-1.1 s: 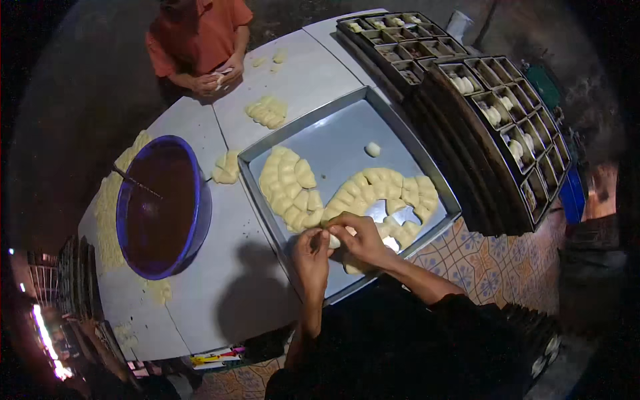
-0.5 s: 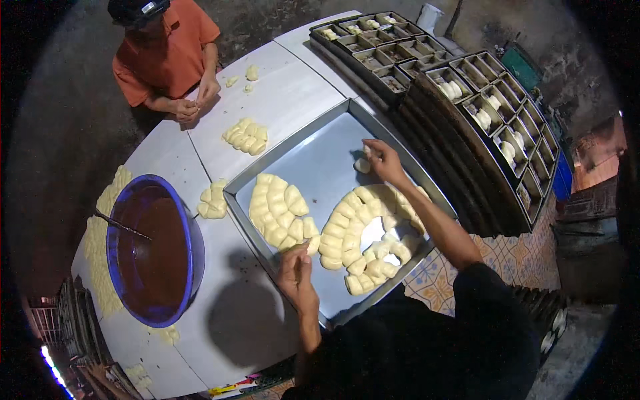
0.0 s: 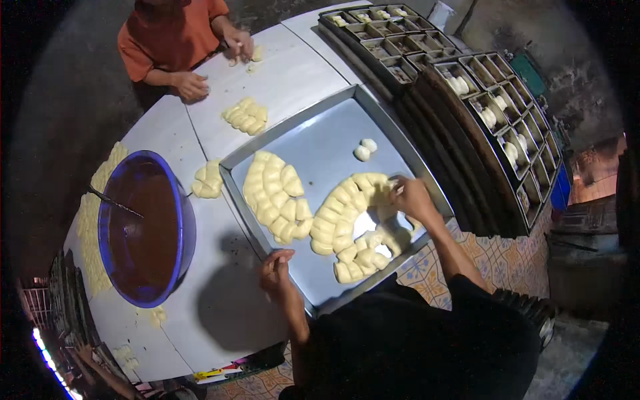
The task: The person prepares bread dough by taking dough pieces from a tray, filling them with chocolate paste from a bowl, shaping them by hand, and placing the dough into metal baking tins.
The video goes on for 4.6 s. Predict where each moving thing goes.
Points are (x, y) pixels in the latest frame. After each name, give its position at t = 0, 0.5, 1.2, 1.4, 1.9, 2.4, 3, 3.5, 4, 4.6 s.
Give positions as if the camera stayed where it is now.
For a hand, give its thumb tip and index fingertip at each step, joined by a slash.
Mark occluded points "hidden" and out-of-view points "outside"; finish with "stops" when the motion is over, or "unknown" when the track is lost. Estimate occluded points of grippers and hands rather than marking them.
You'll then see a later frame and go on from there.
shaped dough ball: (362, 153) (362, 153) (362, 153) (362, 153) (362, 153) (362, 153) (362, 153) (367, 154) (548, 195) hidden
shaped dough ball: (369, 145) (369, 145) (369, 145) (369, 145) (369, 145) (369, 145) (369, 145) (373, 148) (552, 190) hidden
chocolate-filled dough piece: (396, 190) (333, 250) (164, 226) (188, 225) (268, 240) (315, 257) (377, 137) (375, 143) (542, 175) hidden
left hand: (285, 256)/(286, 253) (326, 255)/(325, 240) (153, 224)/(168, 223) (162, 204)/(191, 222) (262, 251)/(261, 235) (307, 247)/(310, 248) (299, 246)/(294, 236) (273, 252)/(275, 248) (270, 246)/(269, 243) (283, 250)/(282, 246)
right hand: (387, 191)/(391, 179) (338, 248)/(337, 242) (289, 261)/(267, 213) (287, 246)/(274, 210) (285, 246)/(277, 232) (314, 258)/(308, 250) (385, 138)/(381, 128) (358, 158)/(365, 138) (527, 192)/(544, 153) (528, 218)/(537, 205)

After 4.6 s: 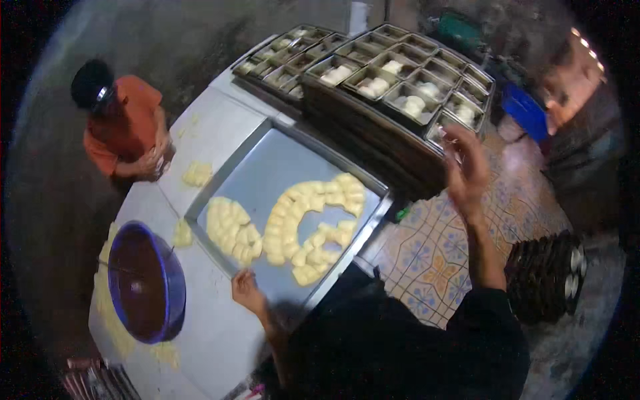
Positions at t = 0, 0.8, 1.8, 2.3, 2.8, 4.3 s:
chocolate-filled dough piece: hidden (296, 244) (268, 262) (204, 246) (220, 259) (260, 188)
left hand: (247, 272)/(245, 270) (278, 259)/(260, 247) (247, 277)/(244, 270) (157, 276)/(173, 251) (165, 264)/(190, 250) (226, 281)/(221, 275)
right hand: (443, 152)/(443, 133) (265, 246)/(262, 242) (238, 271)/(228, 265) (235, 265)/(223, 234) (233, 252)/(229, 248) (291, 184)/(285, 175)

